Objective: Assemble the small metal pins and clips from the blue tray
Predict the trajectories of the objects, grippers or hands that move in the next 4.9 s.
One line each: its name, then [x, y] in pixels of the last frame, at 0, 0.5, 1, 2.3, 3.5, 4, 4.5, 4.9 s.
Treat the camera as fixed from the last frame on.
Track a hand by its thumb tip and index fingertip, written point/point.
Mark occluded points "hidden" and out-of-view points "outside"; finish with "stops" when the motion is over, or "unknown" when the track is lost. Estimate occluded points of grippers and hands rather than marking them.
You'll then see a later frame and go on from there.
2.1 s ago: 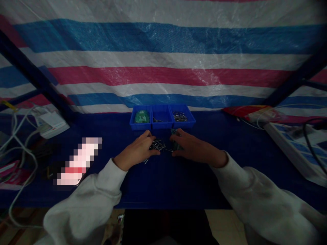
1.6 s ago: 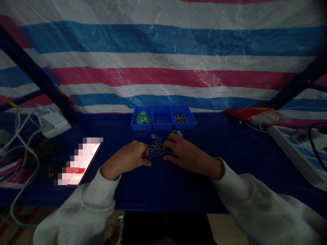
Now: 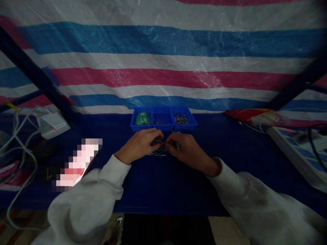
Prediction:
small metal pin: hidden hidden [165, 141] [166, 137] [164, 134] [162, 132] hidden hidden
left hand: [162, 145]/[164, 141] [162, 139]/[164, 139] [164, 143]/[166, 142] [165, 139]/[168, 138] [161, 135]/[165, 134] [162, 135]/[162, 131] [158, 166]/[155, 156] [158, 156]/[157, 155]
right hand: [168, 145]/[167, 147] [169, 143]/[167, 145] [167, 143]/[166, 145] [165, 142]/[163, 144] [166, 140]/[162, 136] [164, 133]/[161, 137] [164, 136]/[160, 131] [164, 153]/[161, 151]

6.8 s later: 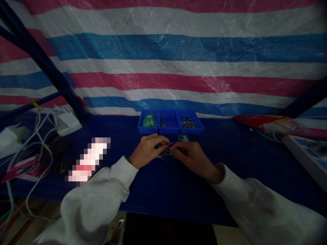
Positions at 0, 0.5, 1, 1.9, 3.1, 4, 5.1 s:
left hand: [168, 147]/[171, 143] [170, 144]/[172, 143] [167, 145]/[175, 141] [171, 142]/[172, 141] [173, 143]/[167, 139] [162, 138]/[167, 137] [159, 137]/[167, 135]
right hand: [170, 149]/[172, 156] [170, 149]/[169, 151] [170, 149]/[169, 152] [172, 145]/[173, 154] [172, 144]/[173, 151] [166, 163]/[164, 159] [168, 155]/[165, 156]

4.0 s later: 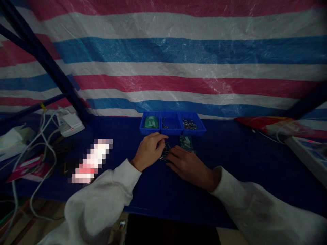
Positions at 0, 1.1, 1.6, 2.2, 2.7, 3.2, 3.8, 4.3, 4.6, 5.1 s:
left hand: [164, 139]/[170, 138] [162, 138]/[169, 136] [163, 139]/[170, 136] [174, 151]/[173, 145] [170, 141]/[173, 143] [171, 148]/[175, 145] [173, 147]/[176, 144] [172, 148]/[176, 144] [172, 144]/[175, 144] [174, 144]/[172, 140]
right hand: [169, 164]/[166, 160] [171, 156]/[167, 157] [173, 148]/[171, 147] [176, 145]/[177, 141] [174, 147]/[174, 150] [173, 150]/[175, 157] [176, 148]/[173, 148] [175, 151]/[175, 154] [177, 146]/[174, 145] [176, 146]/[175, 151]

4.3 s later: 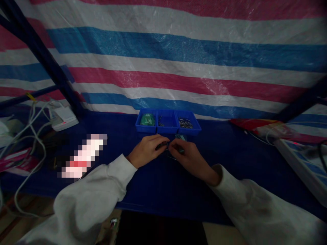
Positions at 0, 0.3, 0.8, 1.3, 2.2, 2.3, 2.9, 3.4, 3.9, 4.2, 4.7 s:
small metal pin: [169, 144] [169, 140] [170, 142] [181, 125] hidden hidden hidden hidden hidden hidden hidden
left hand: [167, 146]/[171, 142] [167, 141]/[170, 141] [169, 141]/[167, 137] [162, 142]/[161, 142] [163, 149]/[161, 150] [163, 147]/[161, 148] [169, 149]/[168, 147] [167, 145]/[169, 142] [168, 146]/[170, 146] [169, 145]/[171, 145] [169, 147]/[171, 143]
right hand: [170, 148]/[170, 152] [172, 143]/[169, 142] [171, 144]/[169, 149] [182, 129]/[180, 128] [169, 155]/[167, 154] [169, 153]/[168, 153] [171, 149]/[168, 153] [171, 148]/[172, 155] [170, 148]/[170, 147] [170, 147]/[169, 149] [171, 147]/[173, 155]

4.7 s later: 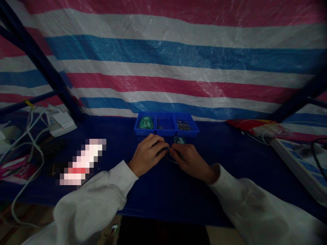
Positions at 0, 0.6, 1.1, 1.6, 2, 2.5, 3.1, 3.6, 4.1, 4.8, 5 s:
small metal pin: [169, 148] [168, 146] [169, 148] [183, 125] hidden hidden hidden hidden hidden hidden hidden
left hand: [167, 150]/[169, 147] [168, 146]/[169, 144] [170, 146]/[166, 147] [163, 142]/[163, 144] [158, 156]/[156, 155] [164, 153]/[162, 153] [166, 150]/[168, 145] [165, 153]/[165, 152] [163, 147]/[168, 143] [164, 153]/[173, 149] [165, 153]/[170, 149]
right hand: [170, 150]/[171, 158] [169, 149]/[168, 151] [170, 149]/[172, 156] [188, 123]/[183, 129] [173, 145]/[171, 149] [168, 153]/[165, 155] [169, 151]/[167, 154] [169, 152]/[168, 156] [168, 153]/[167, 152] [170, 150]/[169, 151] [169, 150]/[169, 152]

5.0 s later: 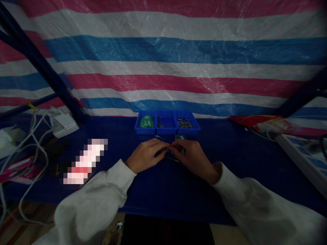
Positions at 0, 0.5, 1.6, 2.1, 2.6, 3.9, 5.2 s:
small metal pin: [169, 147] [166, 151] [166, 124] hidden hidden hidden hidden
left hand: [166, 152]/[171, 148] [167, 153]/[167, 152] [154, 133]/[160, 130] [160, 149]/[163, 147] [163, 152]/[163, 152] [164, 147]/[170, 144] [165, 147]/[168, 146]
right hand: [170, 148]/[170, 150] [166, 152]/[168, 156] [168, 126]/[169, 129] [169, 153]/[168, 151] [169, 151]/[169, 152] [166, 148]/[167, 152] [169, 149]/[167, 153]

